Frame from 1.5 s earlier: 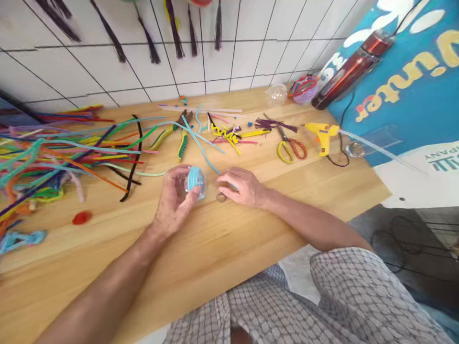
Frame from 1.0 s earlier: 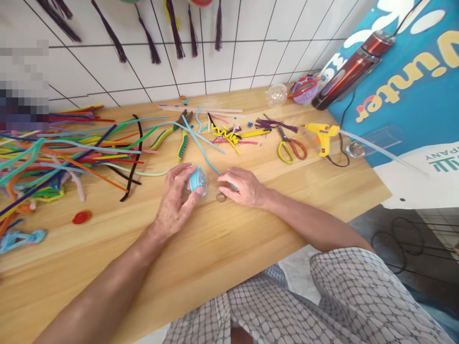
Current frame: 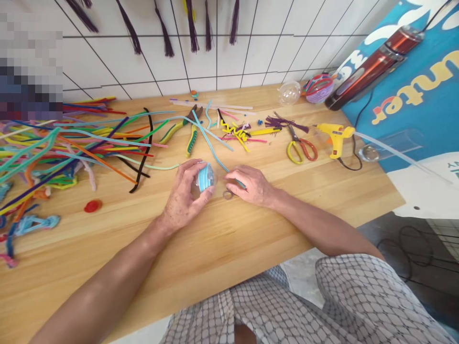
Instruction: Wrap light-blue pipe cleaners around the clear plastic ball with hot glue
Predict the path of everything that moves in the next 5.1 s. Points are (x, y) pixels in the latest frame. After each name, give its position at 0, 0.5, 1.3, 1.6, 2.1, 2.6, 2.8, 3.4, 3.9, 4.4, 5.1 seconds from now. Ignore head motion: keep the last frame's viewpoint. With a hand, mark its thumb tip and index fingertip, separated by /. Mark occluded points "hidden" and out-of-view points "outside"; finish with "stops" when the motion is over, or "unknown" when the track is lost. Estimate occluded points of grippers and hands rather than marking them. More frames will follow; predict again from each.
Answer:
yellow hot glue gun: (336, 135) (336, 135) (336, 135) (336, 135) (336, 135) (337, 133) (337, 132) (266, 132) (250, 160) stops
left hand: (213, 188)/(208, 165) (213, 188)/(208, 165) (206, 187)/(207, 172) (207, 188)/(209, 176) (213, 189)/(209, 169) (220, 188)/(210, 161) (221, 189)/(211, 163) (216, 187)/(205, 162) stops
right hand: (226, 184)/(224, 181) (226, 184)/(223, 182) (238, 167)/(234, 167) (238, 165)/(236, 165) (264, 142)/(265, 140) unknown

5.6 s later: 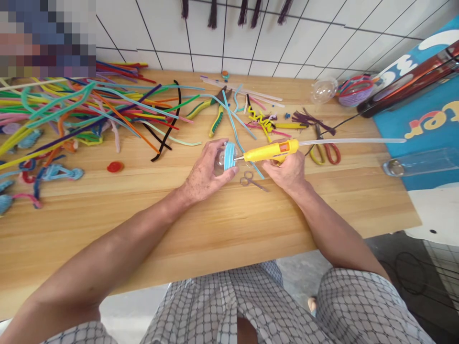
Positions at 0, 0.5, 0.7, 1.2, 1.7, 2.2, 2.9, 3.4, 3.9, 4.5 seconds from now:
right hand: (263, 160)/(266, 150) (262, 159)/(265, 149) (263, 159)/(265, 149) (260, 158)/(265, 150) (264, 160)/(270, 158) (264, 160)/(269, 159) (267, 161)/(273, 161) (267, 161)/(274, 161) (268, 161)/(277, 163) (268, 161)/(278, 162)

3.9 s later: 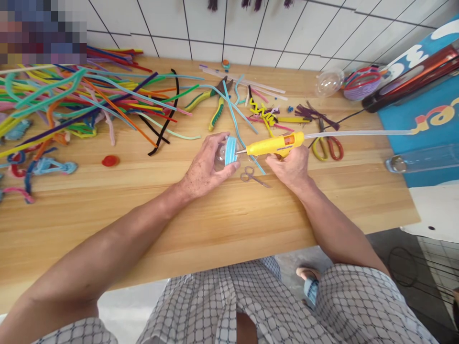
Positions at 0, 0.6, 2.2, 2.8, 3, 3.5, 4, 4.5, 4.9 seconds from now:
yellow hot glue gun: (277, 143) (277, 143) (382, 150) stops
long light-blue pipe cleaner: (237, 127) (237, 127) (237, 127) (233, 129) (237, 124) (303, 99) (259, 46) (283, 60) (281, 62)
right hand: (269, 156)/(279, 158) (269, 156)/(280, 157) (362, 165)/(371, 163) (258, 160)/(257, 163) (259, 153)/(260, 153) (279, 143)/(277, 143) (235, 139)/(242, 137) (231, 147)/(236, 144) (228, 149)/(236, 144)

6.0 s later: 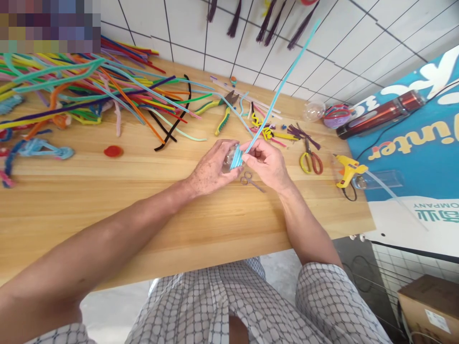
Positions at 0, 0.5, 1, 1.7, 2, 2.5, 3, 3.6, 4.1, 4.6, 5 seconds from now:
long light-blue pipe cleaner: (280, 90) (282, 84) (282, 84) (286, 91) (285, 97) (287, 104) (288, 103) (287, 96) (261, 117) (251, 125) (243, 119)
left hand: (239, 169)/(240, 146) (238, 168)/(240, 146) (240, 167)/(241, 147) (238, 165)/(239, 149) (238, 164)/(238, 149) (236, 166)/(237, 149) (236, 165)/(235, 150) (240, 166)/(234, 148) (242, 166)/(234, 146) (241, 163)/(230, 144) (238, 161)/(227, 143)
right hand: (238, 157)/(241, 154) (238, 158)/(240, 155) (239, 158)/(240, 155) (239, 158)/(241, 156) (239, 157)/(242, 155) (239, 157)/(239, 154) (240, 155)/(238, 153) (238, 155)/(238, 151) (237, 154)/(240, 147) (241, 150)/(242, 143) (238, 155)/(229, 145)

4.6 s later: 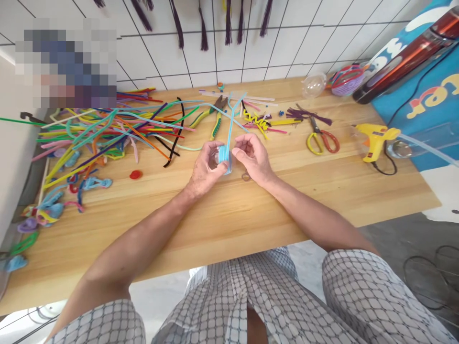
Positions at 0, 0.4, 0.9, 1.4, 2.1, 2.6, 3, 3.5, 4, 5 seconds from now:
long light-blue pipe cleaner: (232, 125) (227, 123) (228, 125) (225, 129) (221, 130) (224, 129) (221, 130) (223, 129) stops
right hand: (230, 150)/(234, 143) (231, 156)/(221, 148) (230, 157)/(225, 144) (229, 157)/(227, 153) (228, 160)/(228, 153) (230, 161)/(228, 154) (231, 161)/(228, 154) (228, 158)/(230, 149) stops

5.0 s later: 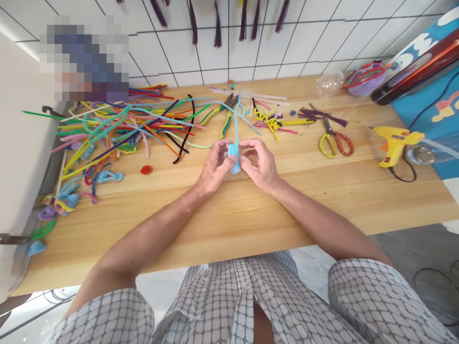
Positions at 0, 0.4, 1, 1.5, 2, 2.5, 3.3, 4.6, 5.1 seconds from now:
left hand: (237, 157)/(231, 146) (238, 156)/(231, 145) (236, 156)/(231, 144) (234, 157)/(224, 139) (240, 163)/(239, 162) (236, 160)/(234, 163) (230, 153)/(228, 158) (118, 332)/(123, 313) (239, 156)/(224, 136)
right hand: (238, 158)/(239, 146) (237, 158)/(239, 146) (251, 151)/(250, 157) (253, 147)/(251, 153) (241, 158)/(246, 162) (237, 160)/(245, 164) (241, 157)/(245, 159) (256, 129)/(256, 140) (244, 148)/(244, 141)

